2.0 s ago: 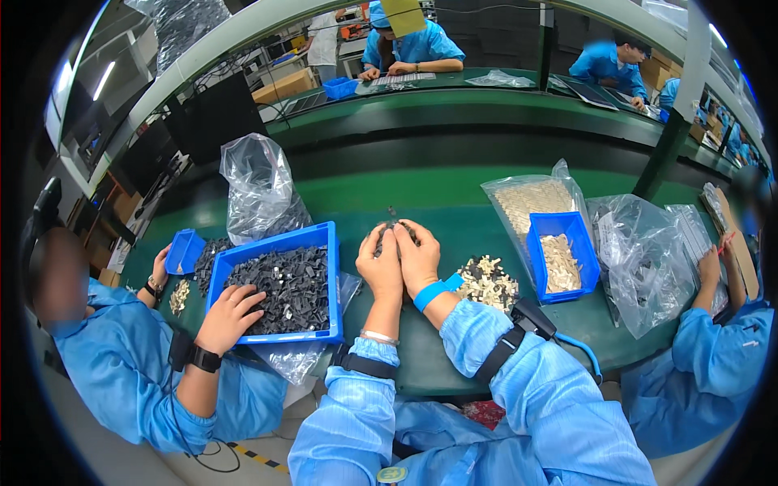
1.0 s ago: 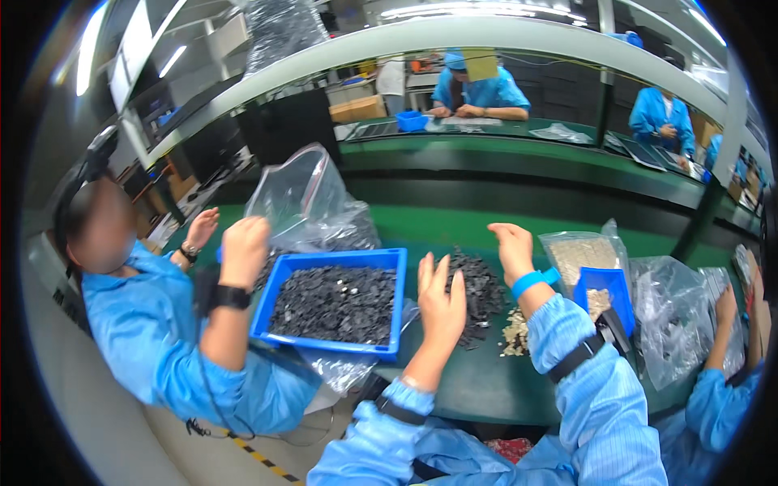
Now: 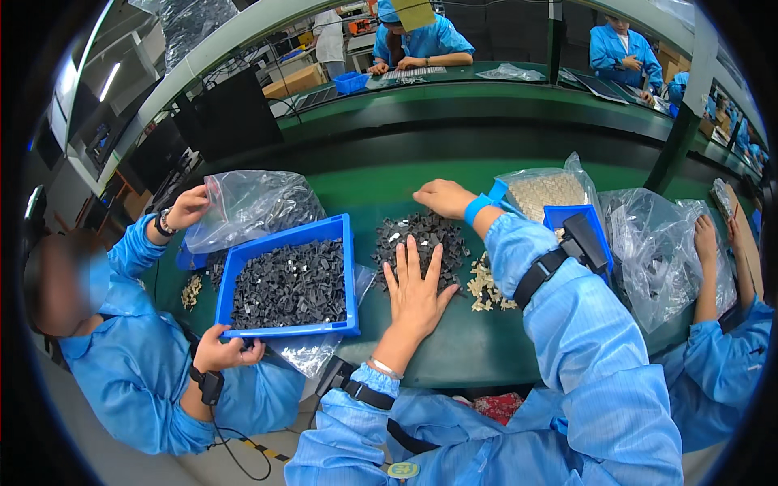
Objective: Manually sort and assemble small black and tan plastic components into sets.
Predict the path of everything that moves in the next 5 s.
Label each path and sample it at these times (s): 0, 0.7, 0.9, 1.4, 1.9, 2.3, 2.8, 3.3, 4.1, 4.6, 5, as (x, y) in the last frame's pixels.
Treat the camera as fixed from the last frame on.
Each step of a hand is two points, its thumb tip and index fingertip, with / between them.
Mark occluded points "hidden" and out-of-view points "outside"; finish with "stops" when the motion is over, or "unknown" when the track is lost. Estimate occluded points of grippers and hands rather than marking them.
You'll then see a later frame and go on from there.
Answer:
clear zip bag of black parts: (258, 209) (258, 209) (258, 209) (268, 219) (258, 211) (273, 215) (262, 204) (277, 223) (253, 227) (261, 225) (264, 215)
left hand: (450, 288)/(436, 247) (431, 355)/(434, 341) (331, 364)/(323, 351) (214, 267)/(210, 250) (211, 253)/(215, 251) (230, 266)/(225, 254) (134, 316)/(161, 297) (198, 254)/(189, 238) (187, 255)/(187, 249) (192, 251)/(188, 248) (155, 253)/(152, 248)
right hand: (411, 197)/(416, 200) (370, 156)/(368, 155) (307, 169)/(283, 163) (250, 198)/(229, 198) (259, 188)/(258, 190) (259, 192)/(260, 189) (269, 187)/(265, 181) (262, 210)/(237, 185) (238, 175)/(239, 180) (239, 165)/(248, 170) (239, 173)/(244, 176)

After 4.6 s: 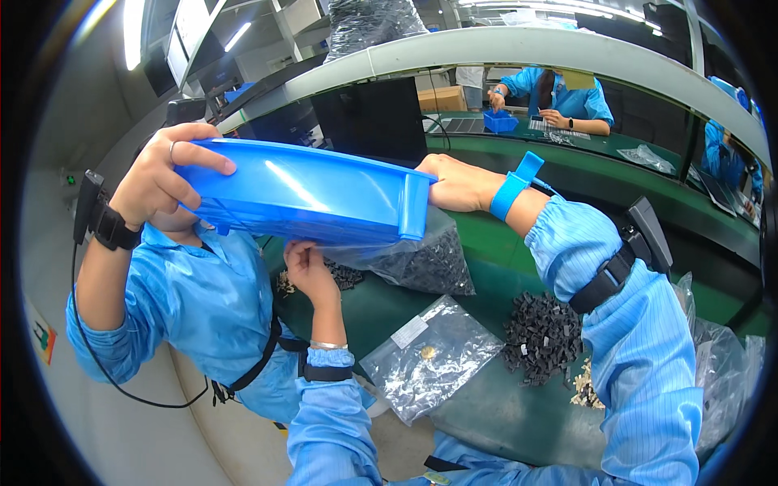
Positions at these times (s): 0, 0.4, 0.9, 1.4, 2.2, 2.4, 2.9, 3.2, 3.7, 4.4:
large blue plastic tray: (304, 192) (304, 192) (305, 200) (293, 198) (303, 206) (312, 196) (305, 170) (313, 164) (316, 154) (314, 143)
clear zip bag of black parts: (411, 258) (427, 254) (447, 249) (441, 252) (453, 256) (452, 258) (449, 260) (445, 258) (433, 254) (428, 254)
left hand: (314, 247)/(312, 245) (277, 241)/(275, 235) (180, 217)/(175, 211) (190, 163)/(201, 145) (183, 174)/(174, 180) (198, 144)/(213, 133) (258, 184)/(287, 167) (269, 177)/(294, 164) (270, 166)/(296, 158) (269, 166)/(303, 160)
right hand: (413, 193)/(416, 198) (412, 201)/(412, 203) (410, 216)/(407, 213) (414, 216)/(405, 214) (431, 235)/(415, 229) (426, 242)/(407, 224) (431, 235)/(406, 213) (432, 219)/(414, 207) (421, 205)/(410, 190) (426, 207)/(428, 204)

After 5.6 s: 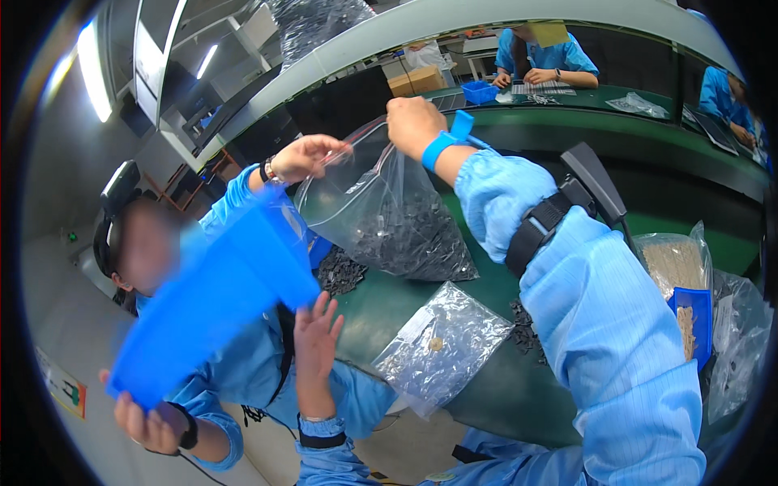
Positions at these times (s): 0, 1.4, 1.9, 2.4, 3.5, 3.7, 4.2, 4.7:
large blue plastic tray: (216, 298) (337, 366) (334, 450) (367, 388) (435, 350) (441, 339) (429, 318) (431, 328)
clear zip bag of black parts: (389, 213) (386, 192) (393, 204) stops
left hand: (319, 315)/(306, 290) (471, 300)/(410, 275) outside (458, 425)/(452, 420) (449, 431)/(448, 427) (456, 428)/(444, 404) (462, 374)/(443, 352) (448, 389)/(448, 378)
right hand: (393, 120)/(395, 120) (391, 119)/(417, 111) (570, 419)/(576, 376) (622, 484)/(636, 461) (648, 410)/(652, 405) (646, 402)/(653, 388) (649, 373)/(667, 353) (654, 360)/(666, 348)

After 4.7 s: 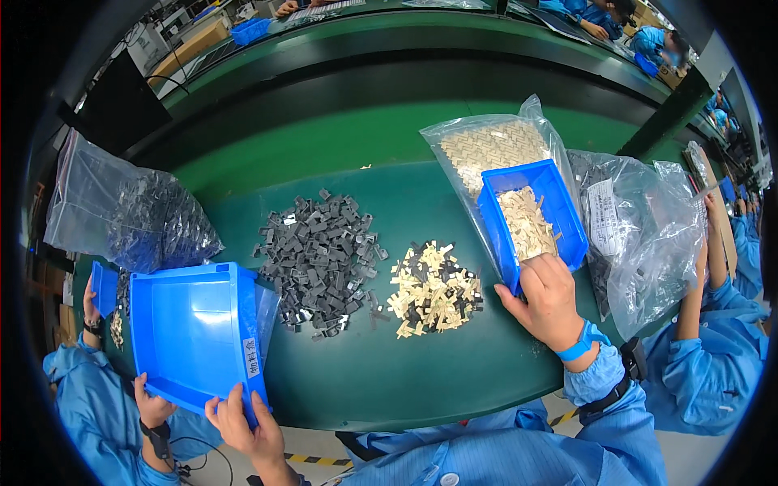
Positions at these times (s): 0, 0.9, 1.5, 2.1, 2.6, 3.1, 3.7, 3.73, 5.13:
small blue bin of tan scraps: (530, 221) (375, 223) (329, 227) (337, 219) (346, 223) (387, 229) (548, 218) (551, 220) (539, 231)
clear bag of tan sheets: (492, 154) (492, 154) (484, 164) (486, 161) (660, 23) hidden hidden hidden hidden
left hand: (247, 399)/(237, 389) (359, 285)/(332, 219) (309, 294)/(287, 229) (318, 281)/(293, 222) (326, 262)/(305, 221) (345, 287)/(335, 235) (533, 229)/(496, 190) (534, 228)/(496, 194) (355, 360)/(362, 331)
right hand: (504, 288)/(518, 272) (555, 170)/(565, 148) (553, 123)/(554, 130) (520, 156)/(534, 140) unknown

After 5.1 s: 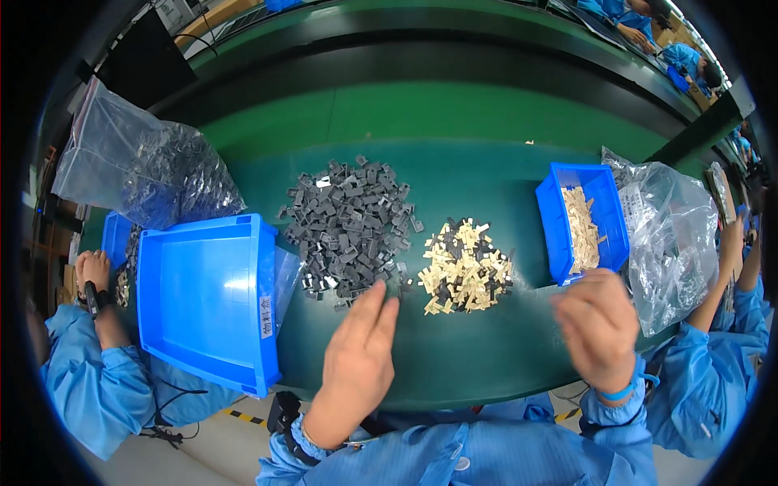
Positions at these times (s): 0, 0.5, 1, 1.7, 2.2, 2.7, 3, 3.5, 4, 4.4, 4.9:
small blue bin of tan scraps: (582, 222) (582, 222) (582, 222) (582, 222) (582, 222) (582, 222) (582, 222) (582, 222) (582, 215) (561, 227) (563, 231)
small tan adhesive piece: hidden hidden (428, 279) (460, 319) (446, 334) (457, 342) (456, 339) (463, 345) (457, 346) (457, 347) (490, 320)
small black plastic housing: hidden hidden hidden (452, 322) (440, 337) (450, 347) (452, 343) (458, 348) (451, 348) (451, 348) (484, 322)
left hand: (381, 335)/(394, 304) (372, 301)/(378, 283) (389, 314)/(394, 292) (461, 333)/(463, 313) (444, 342)/(447, 331) (447, 353)/(453, 343) (451, 348)/(456, 341) (455, 354)/(460, 349) (448, 356)/(454, 351) (449, 358)/(456, 354) (480, 337)/(490, 327)
right hand: (555, 316)/(555, 297) (420, 300)/(413, 279) (444, 290)/(444, 284) (469, 317)/(461, 304) (458, 340)/(453, 324) (473, 330)/(474, 323) (477, 344)/(474, 330) (541, 289)/(549, 288) (574, 227)/(578, 222) (545, 231)/(546, 238) (570, 249)/(574, 245)

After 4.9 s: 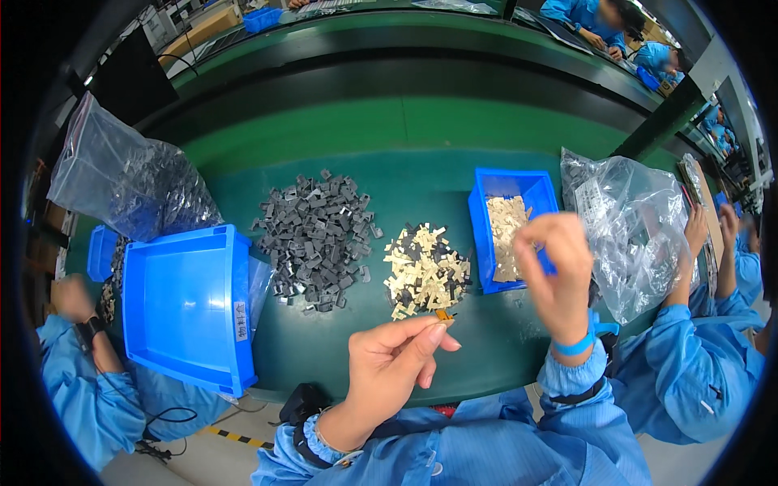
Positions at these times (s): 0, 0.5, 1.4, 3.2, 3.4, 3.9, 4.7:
small tan adhesive piece: (445, 316) (448, 320) (429, 325) hidden hidden hidden hidden
small black plastic housing: (442, 320) (443, 326) (421, 329) (171, 336) stops
left hand: (435, 332)/(446, 323) (444, 338)/(447, 318) (425, 338)/(425, 321) (365, 320)/(355, 297) (350, 299)/(342, 280) (346, 290)/(343, 276) (399, 350)/(403, 320)
right hand: (522, 244)/(525, 240) (459, 326)/(461, 317) (436, 338)/(438, 325) (436, 313)/(445, 307) (433, 311)/(442, 305) (429, 308)/(435, 301) (422, 343)/(424, 336)

